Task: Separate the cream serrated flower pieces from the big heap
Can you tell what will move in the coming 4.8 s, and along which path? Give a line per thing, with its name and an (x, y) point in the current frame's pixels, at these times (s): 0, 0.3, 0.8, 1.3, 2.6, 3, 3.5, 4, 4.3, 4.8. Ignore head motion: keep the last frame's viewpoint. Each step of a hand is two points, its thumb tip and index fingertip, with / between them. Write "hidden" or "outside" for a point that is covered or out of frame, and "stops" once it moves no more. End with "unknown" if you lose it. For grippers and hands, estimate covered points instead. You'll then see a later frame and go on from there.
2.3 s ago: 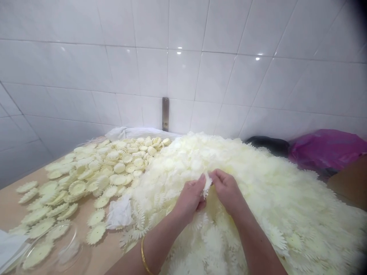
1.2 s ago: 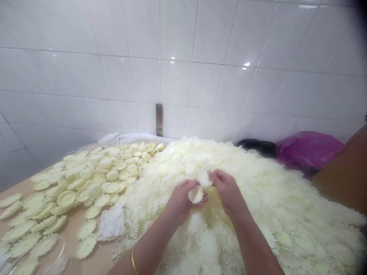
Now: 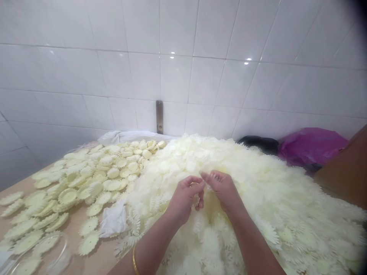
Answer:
stack of cream serrated flower pieces: (198, 194) (200, 184) (194, 190) (192, 184) (198, 181) (198, 179) (196, 182) (199, 184) (193, 185) (199, 187)
left hand: (207, 182)/(201, 185) (201, 178)/(196, 187) (200, 184)/(196, 177) (197, 180)/(192, 174) (204, 181)/(201, 183) (200, 177)/(196, 185) (196, 172)/(195, 186) (197, 171)/(200, 187) (195, 171)/(197, 182) (207, 192)/(204, 180)
right hand: (202, 171)/(216, 185) (204, 171)/(211, 183) (213, 169)/(216, 179) (206, 171)/(207, 170) (200, 173)/(206, 184) (204, 168)/(207, 181) (199, 172)/(202, 184) (211, 167)/(213, 179) (212, 165)/(215, 179) (209, 168)/(209, 179)

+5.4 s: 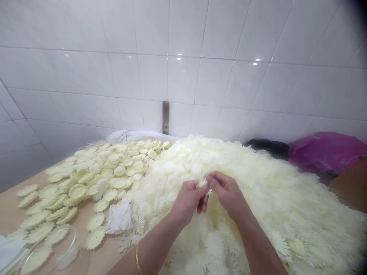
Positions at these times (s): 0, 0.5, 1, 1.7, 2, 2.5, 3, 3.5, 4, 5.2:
left hand: (211, 182)/(206, 196) (203, 175)/(197, 196) (207, 177)/(203, 192) (212, 184)/(206, 195) (208, 179)/(203, 193) (197, 172)/(201, 190) (204, 176)/(203, 189) (204, 177)/(198, 191) (201, 174)/(200, 191) (205, 176)/(202, 194)
right hand: (208, 175)/(208, 186) (206, 177)/(205, 183) (223, 170)/(223, 172) (216, 171)/(212, 178) (207, 178)/(203, 184) (204, 182)/(203, 190) (231, 169)/(231, 176) (218, 172)/(218, 181) (205, 183)/(205, 191) (202, 185)/(204, 186)

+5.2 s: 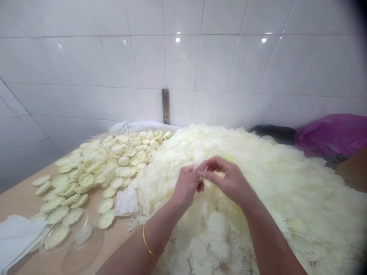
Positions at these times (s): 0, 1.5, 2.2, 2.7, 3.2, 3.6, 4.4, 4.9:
stack of cream serrated flower pieces: (202, 170) (211, 170) (206, 171) (206, 174) (211, 173) (209, 170) (208, 168) (207, 171)
left hand: (205, 162)/(202, 178) (209, 165)/(215, 174) (210, 166)/(203, 176) (207, 163)/(208, 175) (212, 170)/(207, 176) (210, 167)/(203, 172) (207, 164)/(203, 168) (209, 167)/(206, 174)
right hand: (203, 170)/(204, 171) (219, 165)/(216, 172) (220, 161)/(218, 167) (212, 172)/(208, 180) (219, 161)/(217, 169) (209, 163)/(214, 174) (211, 162)/(215, 171) (216, 160)/(217, 167)

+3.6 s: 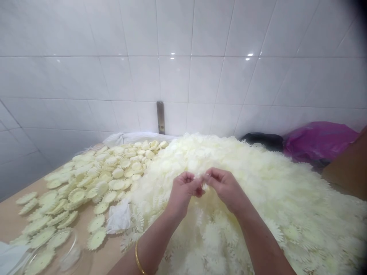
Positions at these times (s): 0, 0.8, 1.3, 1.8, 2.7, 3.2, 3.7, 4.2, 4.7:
left hand: (203, 178)/(197, 183) (200, 174)/(197, 179) (202, 177)/(200, 184) (198, 172)/(197, 185) (204, 182)/(190, 194) (206, 180)/(208, 187) (203, 179)/(201, 185) (202, 177)/(195, 187) (205, 181)/(197, 188)
right hand: (202, 174)/(207, 184) (204, 172)/(209, 181) (209, 171)/(210, 177) (206, 171)/(207, 179) (203, 180)/(200, 184) (208, 177)/(204, 181) (213, 170)/(211, 176) (205, 178)/(202, 184) (226, 164)/(227, 173)

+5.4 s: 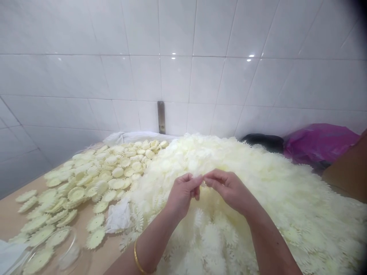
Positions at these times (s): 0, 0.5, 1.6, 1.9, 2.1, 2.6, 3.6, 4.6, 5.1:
left hand: (202, 177)/(194, 187) (205, 179)/(194, 188) (203, 177)/(202, 183) (204, 178)/(203, 187) (203, 177)/(200, 188) (199, 172)/(199, 189) (245, 220)/(237, 210) outside outside
right hand: (206, 179)/(202, 185) (212, 179)/(208, 187) (207, 179)/(204, 184) (208, 173)/(206, 181) (207, 174)/(206, 184) (202, 181)/(201, 190) (333, 258)/(316, 245) (326, 253)/(333, 236) (297, 216)/(302, 214)

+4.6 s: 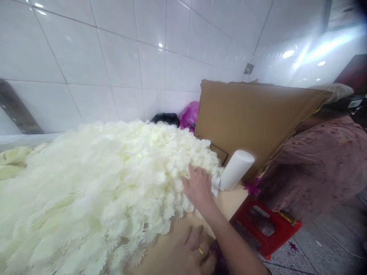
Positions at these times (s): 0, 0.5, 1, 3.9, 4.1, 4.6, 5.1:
stack of cream serrated flower pieces: hidden hidden hidden outside (0, 201) (63, 189) (72, 185)
left hand: (206, 270)/(212, 256) (202, 235)/(199, 210) (188, 221)/(192, 212) unknown
right hand: (184, 176)/(189, 166) (180, 165)/(185, 162) (187, 166)/(190, 167) outside (5, 197)/(17, 199) (54, 170)/(78, 185) (61, 182)/(81, 194)

